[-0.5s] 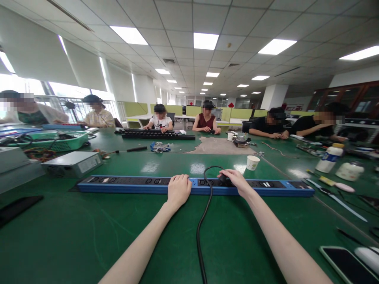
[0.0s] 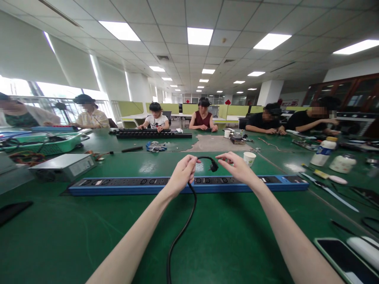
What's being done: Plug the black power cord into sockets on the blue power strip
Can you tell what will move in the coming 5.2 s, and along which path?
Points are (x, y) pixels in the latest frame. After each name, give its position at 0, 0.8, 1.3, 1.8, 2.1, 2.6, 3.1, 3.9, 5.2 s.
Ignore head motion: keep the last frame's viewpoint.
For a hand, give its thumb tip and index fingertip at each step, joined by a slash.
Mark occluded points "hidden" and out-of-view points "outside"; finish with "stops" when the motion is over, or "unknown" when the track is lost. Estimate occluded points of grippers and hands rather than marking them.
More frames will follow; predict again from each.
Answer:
black power cord: (193, 210) (194, 216) (189, 218) (192, 214) (206, 212) (207, 214) (212, 213) (216, 211) (212, 213)
left hand: (198, 158)/(200, 164) (193, 175)/(194, 170) (188, 180)/(190, 177) stops
right hand: (219, 161)/(216, 160) (219, 175)/(220, 173) (215, 178)/(217, 176) (221, 166)/(223, 166) (238, 170)/(239, 170) (242, 181)/(235, 175) (234, 170)/(241, 176) (233, 168)/(238, 172) (229, 171)/(234, 173)

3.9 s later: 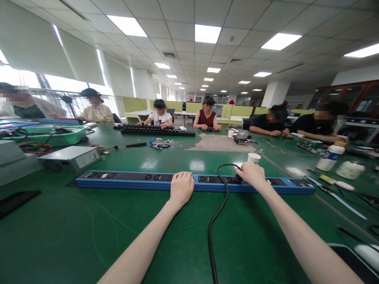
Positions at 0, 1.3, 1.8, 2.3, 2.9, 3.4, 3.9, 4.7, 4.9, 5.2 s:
black power cord: (220, 210) (216, 212) (217, 209) (218, 208) (218, 210) (219, 209) (218, 210) (232, 215) (238, 214) (241, 213)
right hand: (238, 168)/(244, 173) (235, 171)/(239, 173) (235, 170)/(240, 175) (236, 170)/(242, 175) (237, 171)/(242, 175) (239, 171)/(243, 175) (238, 171)/(242, 175) (278, 163)/(277, 166) (281, 168)/(280, 167) (267, 177)/(265, 174)

